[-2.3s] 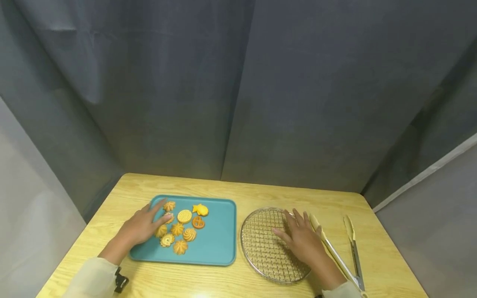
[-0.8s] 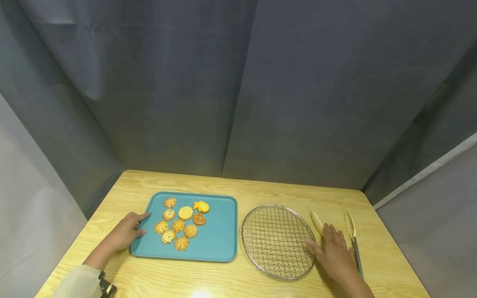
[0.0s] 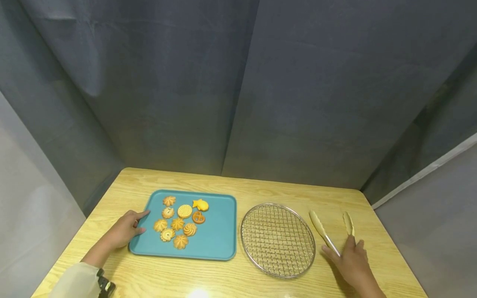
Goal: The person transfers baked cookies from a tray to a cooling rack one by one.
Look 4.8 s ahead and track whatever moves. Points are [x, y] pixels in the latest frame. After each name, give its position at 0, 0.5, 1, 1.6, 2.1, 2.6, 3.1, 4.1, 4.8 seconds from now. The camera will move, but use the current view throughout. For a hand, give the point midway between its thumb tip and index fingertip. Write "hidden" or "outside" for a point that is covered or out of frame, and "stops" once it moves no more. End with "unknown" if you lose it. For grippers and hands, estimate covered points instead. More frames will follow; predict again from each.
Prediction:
metal tongs with cream tips: [343, 246] [343, 246] [343, 245] [343, 243] [344, 240] [342, 235] [334, 235] [317, 233] [302, 235]
right hand: [342, 237] [346, 240] [347, 240] [349, 239] [351, 236] [347, 232] [340, 230] [322, 229] [309, 231]

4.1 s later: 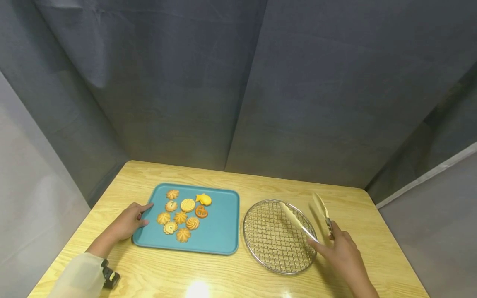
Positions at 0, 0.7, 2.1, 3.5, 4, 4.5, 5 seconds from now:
metal tongs with cream tips: [320, 230] [305, 232] [279, 231] [257, 231] [251, 228] [245, 225] [241, 222]
right hand: [325, 226] [312, 228] [288, 230] [264, 229] [258, 225] [254, 223] [249, 220]

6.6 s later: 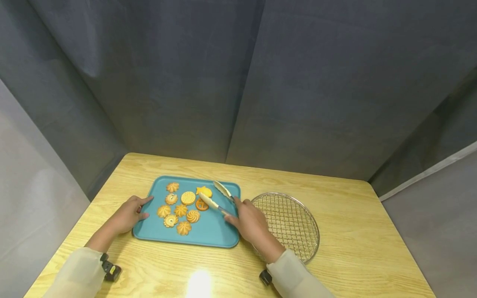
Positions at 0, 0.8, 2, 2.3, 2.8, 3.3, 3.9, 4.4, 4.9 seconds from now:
metal tongs with cream tips: [229, 208] [225, 207] [228, 207] [230, 207] [233, 210] [239, 212] [245, 214] [254, 217] [262, 218]
yellow fish-shaped cookie: [205, 192] [206, 192] [209, 192] [211, 192] [214, 194] [219, 195] [226, 197] [234, 197] [243, 198]
right hand: [237, 204] [233, 204] [236, 205] [238, 206] [242, 209] [247, 211] [255, 213] [262, 215] [271, 217]

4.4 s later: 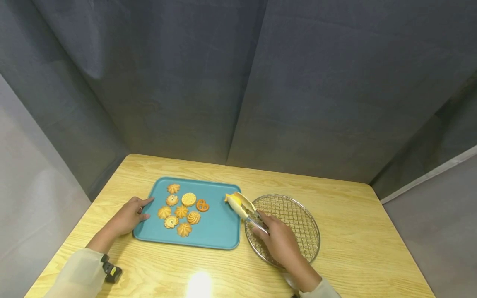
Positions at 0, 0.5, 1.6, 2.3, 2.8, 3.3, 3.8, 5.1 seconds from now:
metal tongs with cream tips: [254, 219] [263, 220] [283, 227] [284, 228] [281, 226] [273, 225] [264, 227] [236, 228]
yellow fish-shaped cookie: [235, 199] [243, 199] [264, 204] [264, 205] stops
right hand: [263, 217] [271, 219] [292, 225] [294, 227] [290, 224] [280, 224] [271, 225] [245, 226]

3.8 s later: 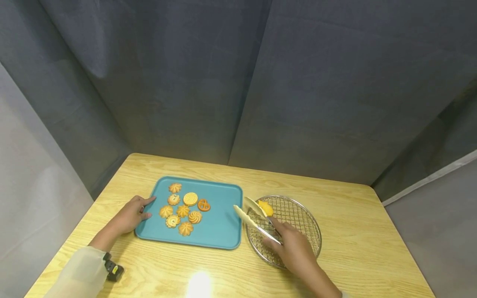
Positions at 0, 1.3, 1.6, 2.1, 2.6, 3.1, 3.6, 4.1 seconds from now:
metal tongs with cream tips: [265, 228] [238, 228] [232, 226] [224, 227] stops
right hand: [273, 226] [246, 226] [240, 226] [234, 225] stops

